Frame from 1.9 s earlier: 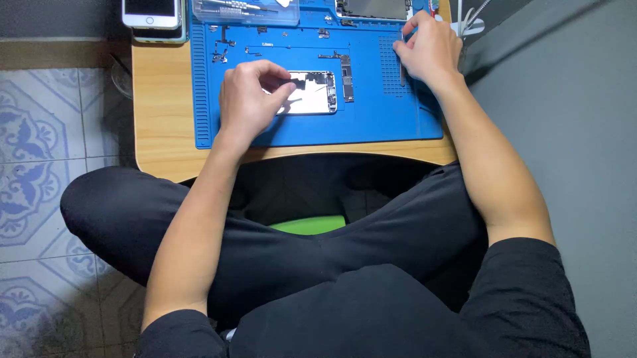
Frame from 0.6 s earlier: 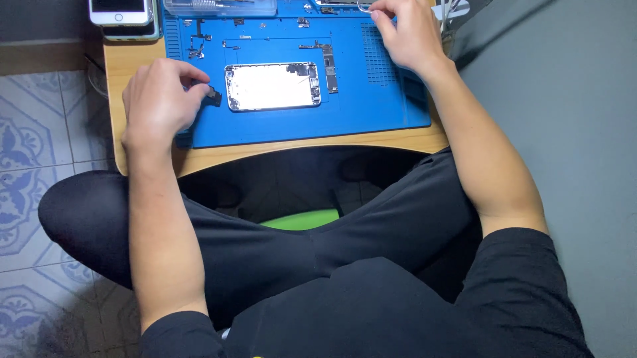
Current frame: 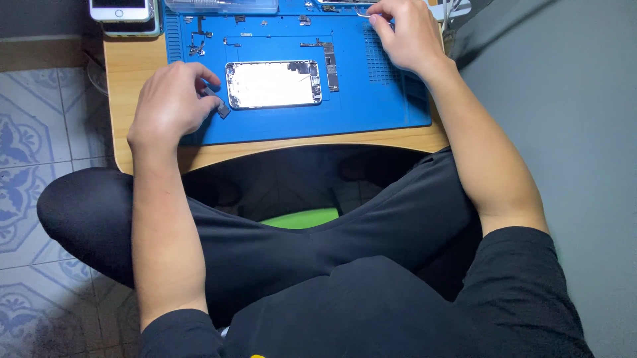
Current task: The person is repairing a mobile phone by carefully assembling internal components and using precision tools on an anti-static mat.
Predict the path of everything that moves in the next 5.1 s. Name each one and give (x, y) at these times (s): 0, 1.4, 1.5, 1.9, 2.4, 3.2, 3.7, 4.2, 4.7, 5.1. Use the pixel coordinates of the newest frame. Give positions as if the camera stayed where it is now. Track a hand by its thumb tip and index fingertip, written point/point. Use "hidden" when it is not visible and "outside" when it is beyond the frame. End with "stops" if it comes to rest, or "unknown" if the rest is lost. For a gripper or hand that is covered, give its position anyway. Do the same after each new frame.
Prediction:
black speaker module: (219, 107) (212, 102) (210, 103) (199, 101) stops
curved metal tweezers: (376, 16) (376, 16) (376, 17) (376, 18) (376, 18) (376, 18) (367, 12) (358, 22) (351, 11) outside
left hand: (215, 105)/(212, 85) (212, 120)/(213, 88) (208, 120)/(212, 91) (202, 121)/(209, 92) (231, 97)/(220, 67) (274, 99)/(263, 97) (276, 80)/(271, 82) (269, 83)/(271, 70) (267, 80)/(269, 73) (272, 79)/(270, 78)
right hand: (373, 15)/(372, 9) (373, 16)/(373, 11) (373, 17)/(373, 13) (374, 18)/(373, 13) (374, 19)/(376, 21) (374, 19)/(377, 18) (364, 12)/(376, 29) (358, 26)/(356, 17) (341, 12)/(351, 16) outside

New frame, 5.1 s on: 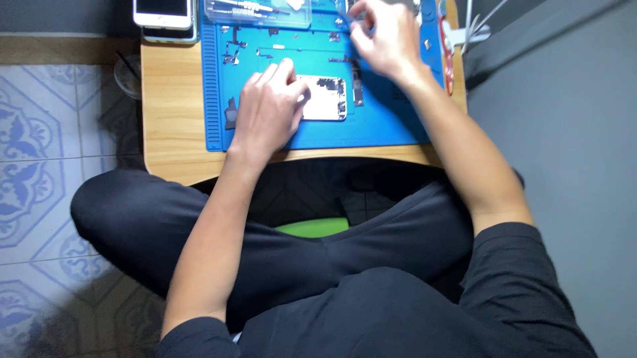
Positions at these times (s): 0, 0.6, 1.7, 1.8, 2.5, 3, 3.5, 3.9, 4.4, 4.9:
silver phone rear housing: (314, 97) (314, 97) (314, 97) (314, 97) (314, 97) (314, 97) (314, 97) (294, 88) (303, 98) (311, 103)
curved metal tweezers: (363, 24) (351, 33) (358, 31) (368, 37) (338, 98) (358, 89) (353, 90) (362, 69) (369, 80) (370, 79)
tiny black strip component: hidden (324, 22) (324, 17) (334, 20) (309, 75) (316, 74) (316, 75) (333, 56) (335, 66) (335, 63)
left hand: (297, 96)/(296, 94) (298, 91)/(296, 92) (301, 99)/(301, 93) (309, 95)/(310, 85) (308, 73)/(315, 73) (311, 76)/(316, 77) (318, 85)/(319, 77) (318, 109)/(313, 84) (319, 114)/(305, 89) (307, 87)/(297, 85)
right hand: (354, 22)/(352, 14) (343, 31)/(337, 25) (345, 25)/(337, 18) (351, 29)/(344, 21) (341, 111)/(330, 102) (353, 91)/(343, 78) (355, 90)/(351, 79) (367, 76)/(362, 64) (365, 83)/(356, 72) (364, 80)/(357, 72)

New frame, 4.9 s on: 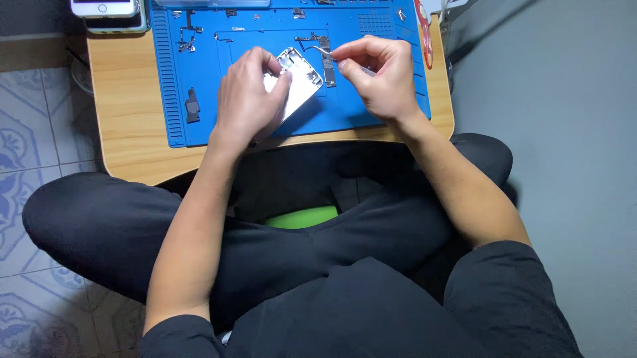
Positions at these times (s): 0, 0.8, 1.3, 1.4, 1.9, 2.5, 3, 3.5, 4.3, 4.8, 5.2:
silver phone rear housing: (289, 92) (286, 120) (276, 123) (275, 124) (275, 126) (275, 130) (274, 129) (275, 129) (275, 123) stops
curved metal tweezers: (346, 62) (343, 62) (335, 90) (334, 91) (330, 93) (329, 91) (328, 93) (330, 93) (328, 87) stops
tiny black strip component: (308, 48) (305, 49) (294, 77) (294, 77) (293, 78) (292, 78) (292, 79) (292, 80) (290, 74) (287, 72) (285, 71)
left hand: (283, 75)/(273, 74) (280, 99)/(287, 69) (277, 96)/(289, 73) (280, 98)/(292, 73) (281, 91)/(292, 79) (280, 83)/(288, 83) (280, 82)/(288, 83) (280, 84)/(288, 84) (277, 80)/(286, 76) (277, 80)/(286, 74) (271, 81)/(279, 72)
right hand: (340, 64)/(332, 55) (339, 65)/(329, 59) (330, 89)/(320, 91) (329, 90)/(318, 92) (328, 92)/(317, 96) (327, 92)/(314, 90) (325, 92)/(313, 93) (324, 95)/(314, 92) stops

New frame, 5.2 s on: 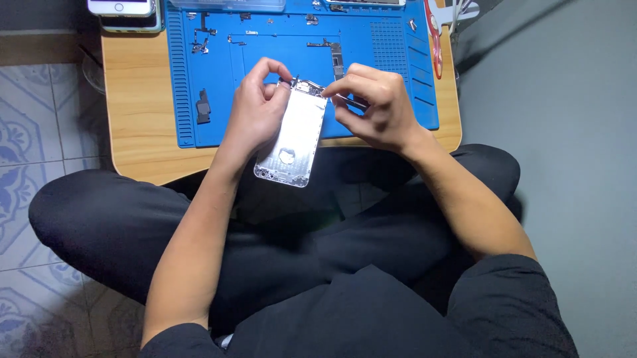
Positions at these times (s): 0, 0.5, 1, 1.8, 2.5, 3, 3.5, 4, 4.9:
curved metal tweezers: (339, 95) (342, 86) (343, 85) (342, 86) (343, 81) (340, 85) (337, 87) (325, 92) (340, 78)
left hand: (281, 87)/(290, 78) (293, 87)/(294, 78) (295, 87)/(297, 81) (294, 86)/(296, 79) (306, 90)/(297, 78) (306, 83)/(300, 88) (306, 83)/(302, 85) (308, 89)/(306, 81) (293, 78)/(296, 82)
right hand: (336, 107)/(326, 97) (337, 91)/(331, 78) (339, 90)/(332, 81) (338, 91)/(332, 82) (344, 89)/(336, 80) (336, 93)/(332, 80) (332, 96)/(328, 82) (322, 103)/(328, 104) (346, 83)/(335, 59)

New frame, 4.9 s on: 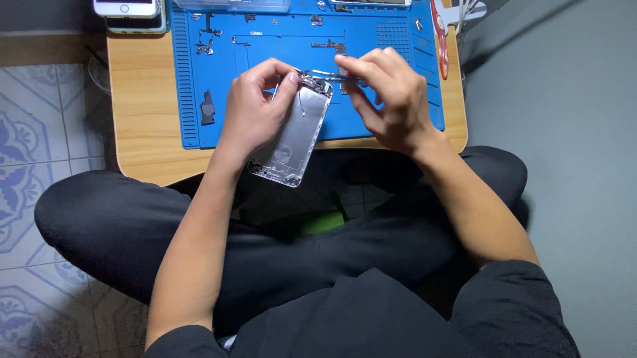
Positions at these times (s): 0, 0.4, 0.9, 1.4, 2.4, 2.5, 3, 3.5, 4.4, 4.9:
curved metal tweezers: (342, 78) (348, 87) (350, 89) (350, 90) (349, 82) (348, 83) (345, 85) (339, 86) (327, 89) (326, 89)
left hand: (295, 77)/(298, 82) (300, 93)/(300, 94) (299, 96)/(300, 97) (301, 99)/(301, 99) (298, 96)/(296, 72) (298, 96)/(297, 72) (298, 99)/(299, 75) (300, 93)/(303, 78) (293, 80)/(299, 82) (291, 79)/(297, 81)
right hand: (348, 83)/(337, 58) (348, 90)/(340, 83) (351, 90)/(343, 86) (351, 93)/(342, 85) (348, 84)/(340, 78) (347, 84)/(339, 78) (344, 86)/(336, 79) (340, 88)/(333, 82) (334, 95)/(325, 84) (331, 96)/(326, 85)

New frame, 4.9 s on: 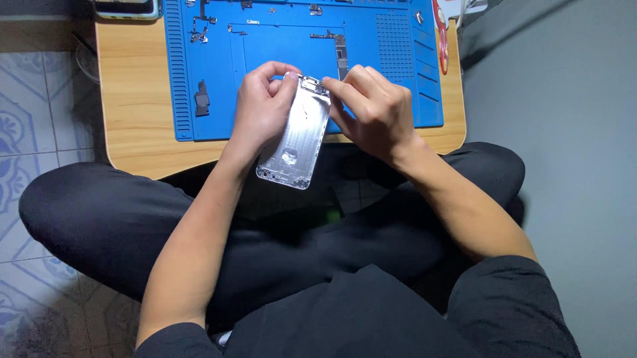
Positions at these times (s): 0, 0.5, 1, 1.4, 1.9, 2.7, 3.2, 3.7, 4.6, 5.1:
silver phone rear housing: (295, 133) (294, 133) (294, 130) (294, 131) (294, 132) (294, 133) (294, 136) (294, 130) (291, 121) (289, 121)
curved metal tweezers: (327, 86) (329, 83) (327, 81) (327, 82) (327, 81) (333, 82) (393, 50) (399, 41) (405, 39) (405, 39)
left hand: (292, 74)/(298, 76) (295, 76)/(300, 78) (293, 75)/(301, 76) (292, 77)/(299, 83) (292, 79)/(302, 84) (291, 78)/(299, 85) (291, 85)/(300, 82) (289, 91)/(299, 76) (285, 87)/(293, 75) (282, 86)/(279, 65)
right hand: (332, 93)/(328, 81) (333, 91)/(328, 79) (333, 89)/(327, 77) (335, 90)/(327, 79) (332, 89)/(327, 78) (337, 86)/(332, 77) (393, 47)/(395, 46) (399, 36)/(402, 32) (388, 22)/(388, 15) (321, 88)/(322, 93)

